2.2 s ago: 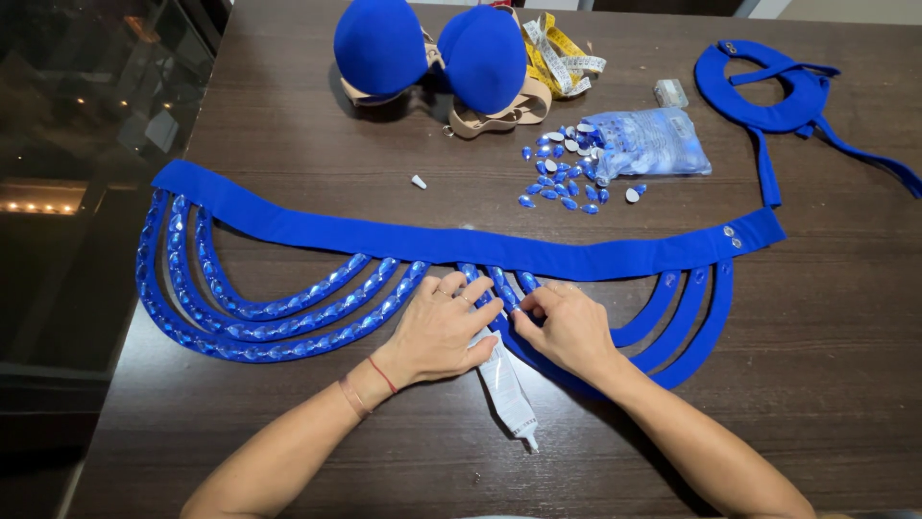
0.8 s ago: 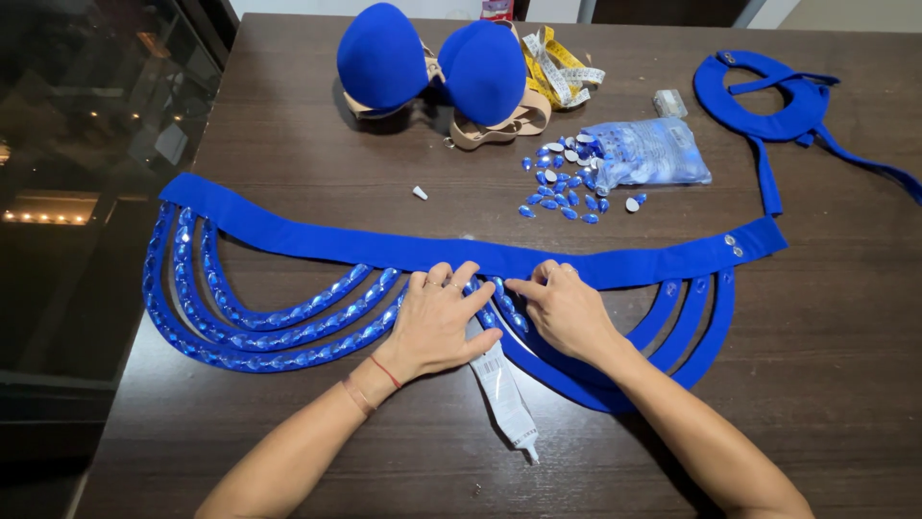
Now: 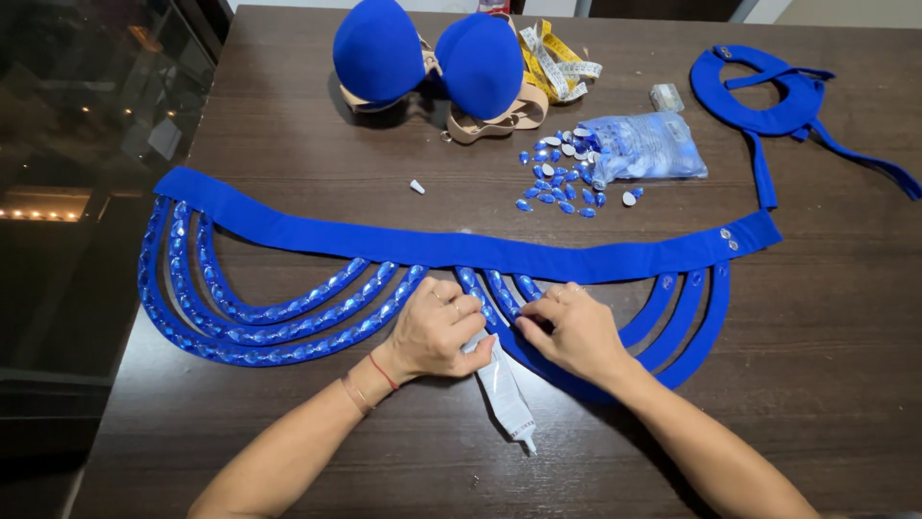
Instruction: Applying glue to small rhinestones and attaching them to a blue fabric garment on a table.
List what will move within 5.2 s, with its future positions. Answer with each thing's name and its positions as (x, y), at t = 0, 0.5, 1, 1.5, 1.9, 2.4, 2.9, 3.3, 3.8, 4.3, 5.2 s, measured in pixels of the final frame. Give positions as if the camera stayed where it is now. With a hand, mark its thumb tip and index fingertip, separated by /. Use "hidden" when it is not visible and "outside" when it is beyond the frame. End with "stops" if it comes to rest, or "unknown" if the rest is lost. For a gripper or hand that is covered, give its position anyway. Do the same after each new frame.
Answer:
white glue tube: (504, 395) (504, 395) (504, 395) (504, 395) (504, 395) (504, 395) (504, 395) (499, 389) (521, 397) (698, 311) (580, 360)
left hand: (494, 336)/(474, 330) (496, 339)/(478, 327) (543, 354)/(522, 298) (546, 356)/(526, 298) (546, 358)/(522, 303) (552, 368)/(532, 312) (508, 283)/(501, 280) (487, 238)/(444, 251) (544, 167)/(534, 160) (546, 153)/(551, 160) (530, 349)/(522, 326)
right hand: (522, 322)/(527, 315) (566, 299)/(558, 291) (538, 305)/(549, 303) (535, 304)/(550, 304) (583, 307)/(589, 303) (553, 319)/(563, 314) (561, 331)/(567, 328) (480, 422)/(510, 351) (506, 413)/(511, 388) (671, 314)/(661, 304) (542, 356)/(542, 340)

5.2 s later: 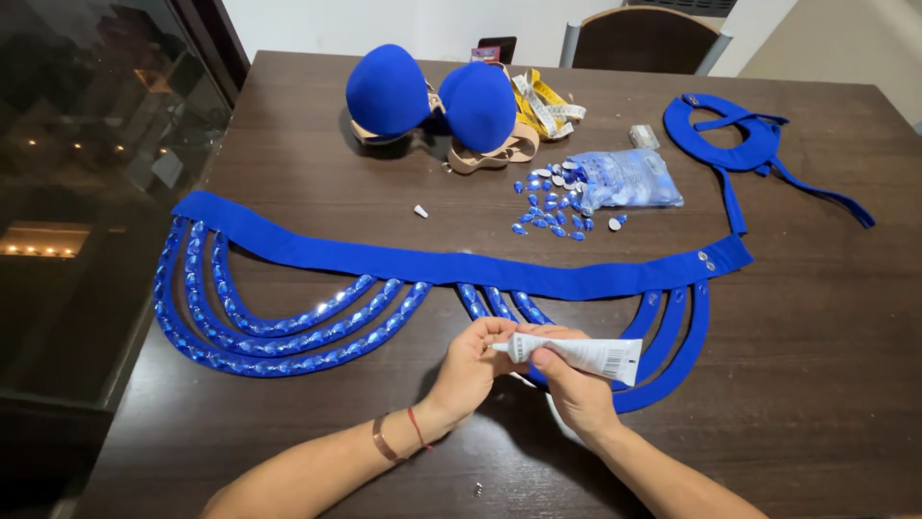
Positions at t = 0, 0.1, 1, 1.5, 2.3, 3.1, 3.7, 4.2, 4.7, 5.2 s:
white glue tube: (573, 355) (569, 352) (603, 365) (597, 368) (599, 369) (604, 337) (498, 422) stops
blue oval rhinestone: (487, 347) (483, 346) (512, 336) (514, 340) (511, 339) (500, 326) (508, 356) (522, 362) (507, 340) (495, 349)
left hand: (527, 355)/(518, 334) (524, 348)/(515, 326) (516, 348)/(523, 328) (518, 351)/(525, 332) (518, 351)/(524, 332) (511, 336)/(511, 314) (517, 363)/(526, 344) (526, 373)/(538, 362) (499, 306)/(522, 291) (477, 352)/(467, 347)
right hand: (538, 358)/(537, 343) (533, 355)/(532, 340) (561, 352)/(566, 339) (555, 350)/(563, 341) (559, 348)/(565, 343) (566, 360)/(600, 312) (564, 359)/(527, 358) (543, 363)/(533, 359) (517, 348)/(518, 337) (506, 358)/(507, 350)

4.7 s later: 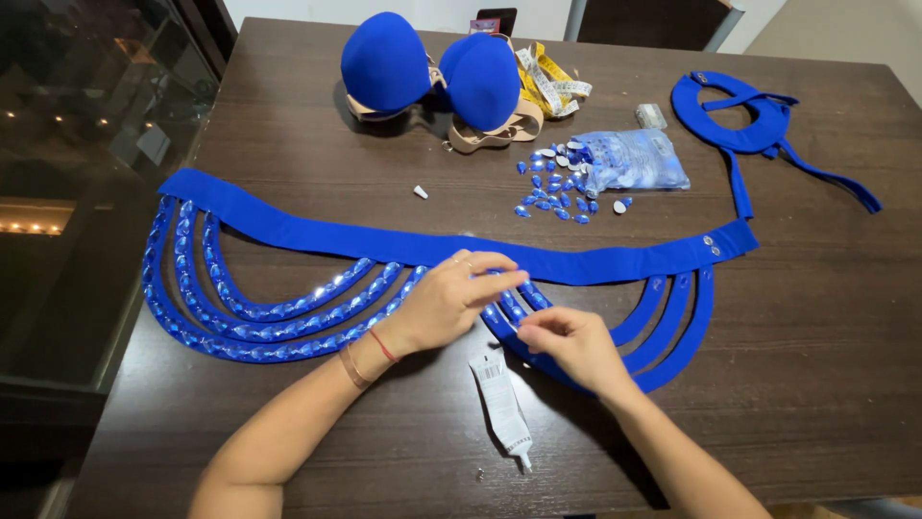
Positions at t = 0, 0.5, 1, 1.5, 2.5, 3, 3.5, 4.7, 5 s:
blue fabric belt with looped straps: (462, 252) (462, 252) (462, 252) (462, 252) (462, 252) (446, 240) (428, 220) stops
blue oval rhinestone: (519, 330) (504, 338) (503, 338) (503, 334) (450, 300) stops
blue oval rhinestone: hidden hidden hidden hidden hidden hidden hidden (533, 137) (492, 341)
left hand: (505, 292)/(530, 277) (479, 338)/(470, 333) (485, 341)/(475, 341) (487, 340)/(474, 340) (458, 309)/(439, 248) (409, 271)/(403, 237) (386, 243)/(387, 211) (445, 237)/(445, 242) (489, 330)/(508, 330)
right hand: (521, 334)/(522, 322) (509, 344)/(510, 336) (507, 342)/(508, 337) (508, 336)/(510, 330) (573, 337)/(593, 271) (565, 325)/(583, 264) (533, 317)/(560, 262) (540, 156)/(535, 133) (509, 344)/(496, 345)

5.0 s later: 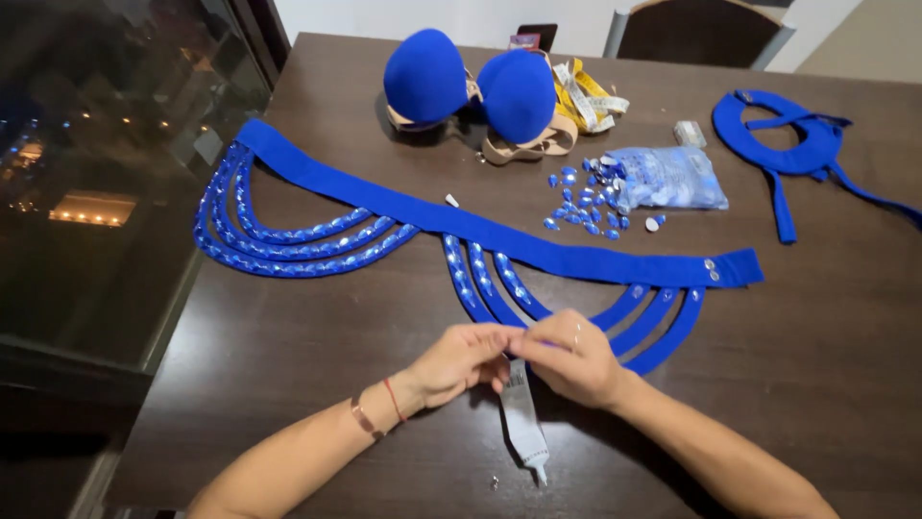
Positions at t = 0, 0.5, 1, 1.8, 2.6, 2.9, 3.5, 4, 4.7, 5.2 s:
white glue tube: (521, 420) (521, 420) (510, 417) (619, 399) (613, 409) (613, 408) (620, 408) (625, 373) (536, 445) (536, 442)
blue oval rhinestone: (510, 345) (513, 366) (491, 335) (526, 366) (527, 367) (526, 366) (526, 363) (520, 356) (517, 354) (536, 403)
left hand: (508, 334)/(526, 337) (509, 374)/(523, 366) (493, 349)/(489, 326) (529, 379)/(528, 360) (532, 384)/(529, 365) (529, 382)/(526, 363) (529, 380)/(526, 361) (524, 374)/(522, 354) (519, 368)/(512, 346) (535, 409)/(535, 394)
right hand: (526, 349)/(512, 348) (528, 376)/(527, 363) (500, 448)/(511, 362) (568, 394)/(576, 372) (593, 391)/(578, 382) (591, 392)/(577, 383) (619, 406)/(581, 386) (587, 373)/(594, 363) (548, 468)/(539, 426) (548, 392)/(537, 404)

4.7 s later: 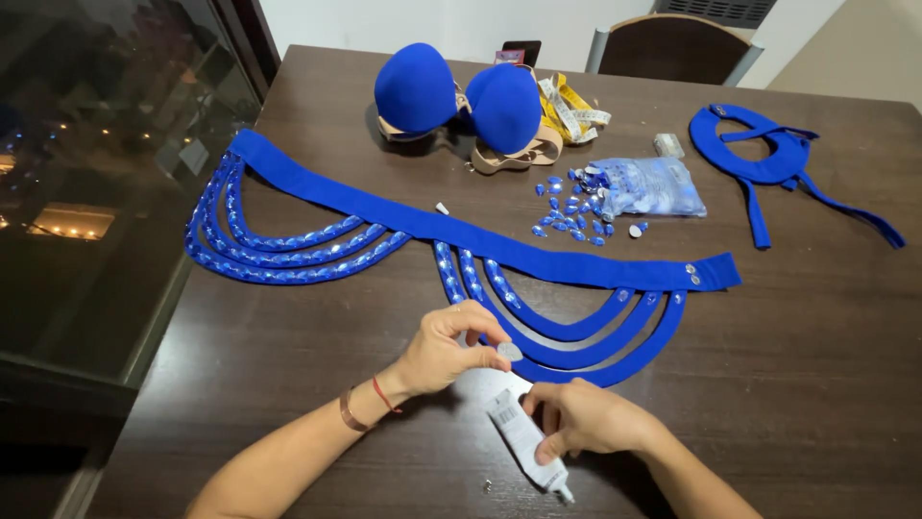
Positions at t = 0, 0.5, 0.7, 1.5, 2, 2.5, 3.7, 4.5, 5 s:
blue oval rhinestone: (509, 352) (526, 399) (524, 394) (528, 313) stops
left hand: (510, 366)/(504, 344) (527, 405)/(526, 390) (521, 399)/(523, 385) (489, 326)/(487, 303) (489, 331)/(491, 313) (488, 330)/(487, 312) (485, 329)/(485, 311) (459, 310)/(457, 301) (460, 307)/(458, 298)
right hand: (540, 465)/(530, 424) (538, 389)/(528, 402) (532, 387)/(522, 397) (534, 322)/(533, 315) (526, 318)/(529, 313) (535, 323)/(540, 304) (535, 295)/(547, 273) (564, 217)/(559, 212) (569, 239)/(567, 221)

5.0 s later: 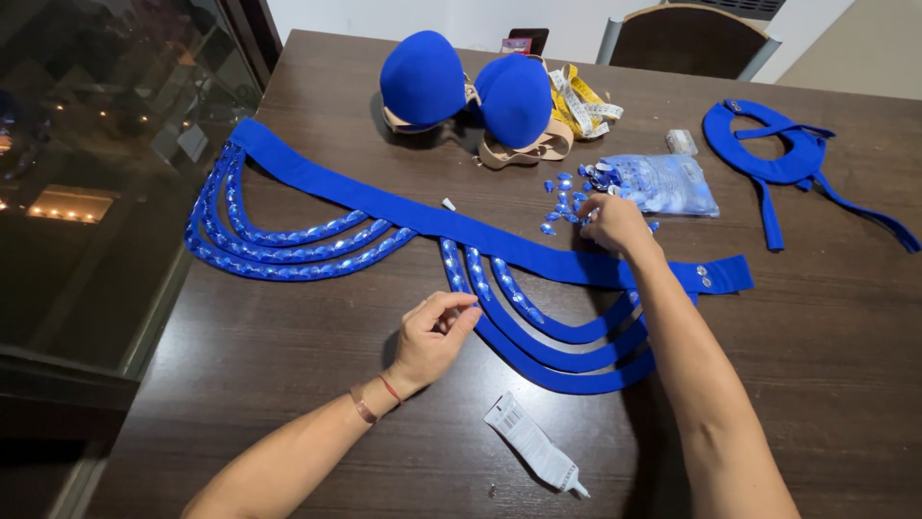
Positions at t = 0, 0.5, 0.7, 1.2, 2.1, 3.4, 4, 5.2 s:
white glue tube: (533, 444) (533, 444) (533, 444) (535, 436) (610, 355) (608, 390) (611, 388) (569, 408)
blue oval rhinestone: (583, 221) (515, 326) (521, 364) (495, 354) (515, 347) (527, 363) (527, 360) (503, 320)
left hand: (476, 309)/(474, 300) (510, 346)/(507, 323) (522, 373)/(520, 356) (504, 360)/(507, 346) (522, 361)/(519, 335) (533, 380)/(535, 358) (531, 377)/(532, 355) (508, 334)/(504, 315)
right hand: (583, 237)/(581, 219) (517, 339)/(515, 320) (525, 371)/(526, 364) (518, 441)/(537, 390) (585, 357)/(592, 332) (573, 372)/(576, 360) (578, 369)/(581, 359) (568, 428)/(551, 373)

